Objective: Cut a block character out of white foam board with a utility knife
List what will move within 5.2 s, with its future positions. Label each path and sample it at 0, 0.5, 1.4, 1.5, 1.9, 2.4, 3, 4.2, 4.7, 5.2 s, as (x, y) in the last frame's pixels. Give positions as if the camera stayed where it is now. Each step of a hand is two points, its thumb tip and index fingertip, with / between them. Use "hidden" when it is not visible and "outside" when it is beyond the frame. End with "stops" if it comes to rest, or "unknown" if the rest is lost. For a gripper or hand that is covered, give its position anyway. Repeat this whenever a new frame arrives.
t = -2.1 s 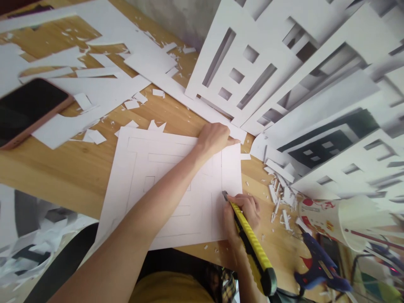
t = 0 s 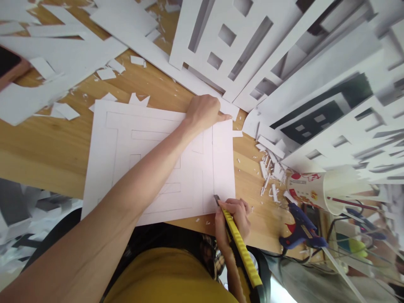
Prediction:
yellow and black utility knife: (240, 250) (240, 256) (241, 266) (244, 267) (243, 217) (233, 209) (240, 201) hidden (239, 179) (247, 195)
right hand: (220, 207)/(219, 209) (220, 215)/(218, 216) (220, 221)/(218, 223) (224, 226)/(223, 229) (226, 185)/(225, 181) (220, 178)/(219, 174) (219, 171)/(217, 171) unknown

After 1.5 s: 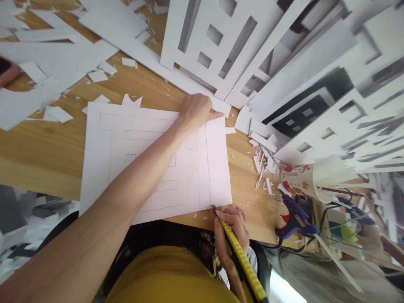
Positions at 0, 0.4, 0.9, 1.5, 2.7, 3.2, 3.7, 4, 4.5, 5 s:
yellow and black utility knife: (240, 257) (238, 209) (229, 202) (234, 194) hidden (233, 174) (240, 188) (240, 197) (243, 215) (246, 234)
right hand: (220, 220)/(219, 223) (221, 180)/(220, 177) (215, 174)/(214, 170) (214, 167)/(211, 167) unknown

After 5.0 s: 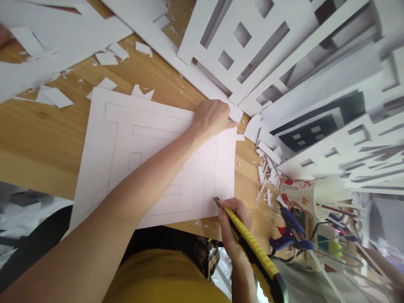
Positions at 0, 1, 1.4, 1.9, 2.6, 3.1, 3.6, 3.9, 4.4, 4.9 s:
yellow and black utility knife: (251, 249) (245, 265) (239, 267) (238, 270) (282, 295) outside (310, 248) (269, 185) (265, 186) (263, 186)
white foam board with pencilled character: (157, 162) (155, 158) (156, 159) (156, 159) (163, 173) (185, 176) (191, 190) (191, 185) (192, 182) (191, 179)
white foam board edge strip: (225, 170) (224, 169) (224, 170) (224, 171) (225, 172) (228, 111) (207, 118) (204, 123) (195, 124) (194, 121)
left hand: (235, 124)/(222, 118) (235, 124)/(220, 118) (235, 125)/(221, 121) (237, 124)/(220, 121) (239, 122)/(216, 126) (196, 83)/(183, 99) (244, 126)/(238, 117) (253, 136)/(244, 130) (249, 130)/(240, 133) (249, 130)/(241, 134)
right hand: (222, 209)/(220, 209) (223, 224)/(216, 225) (220, 225)/(217, 227) (218, 225)/(215, 228) (268, 258)/(270, 257) (283, 274)/(288, 278) (316, 216)/(289, 207) (273, 160)/(265, 160) (256, 157)/(253, 161) (252, 158)/(251, 161)

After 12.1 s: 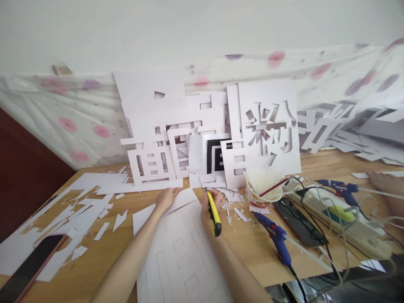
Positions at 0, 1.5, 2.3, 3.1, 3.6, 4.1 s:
white foam board with pencilled character: (180, 255) (183, 243) (181, 245) (180, 256) (180, 260) (178, 265)
white foam board edge strip: (164, 208) (151, 217) (153, 213) (158, 212) (163, 209) (166, 207)
left hand: (181, 188)/(177, 199) (196, 191)/(191, 192) (195, 191)/(193, 193) (196, 189)/(191, 193) (193, 188)/(190, 194) (170, 207)/(163, 203)

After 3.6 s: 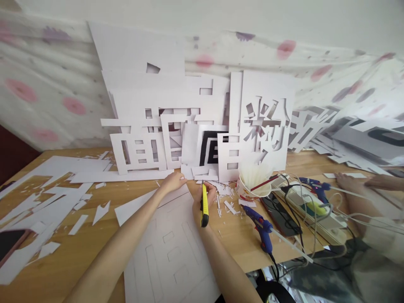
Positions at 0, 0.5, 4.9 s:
white foam board with pencilled character: (169, 250) (168, 256) (173, 263)
white foam board edge strip: (151, 199) (155, 198) (178, 176)
left hand: (184, 179)/(181, 185) (160, 198)/(152, 195) (183, 187)/(183, 192)

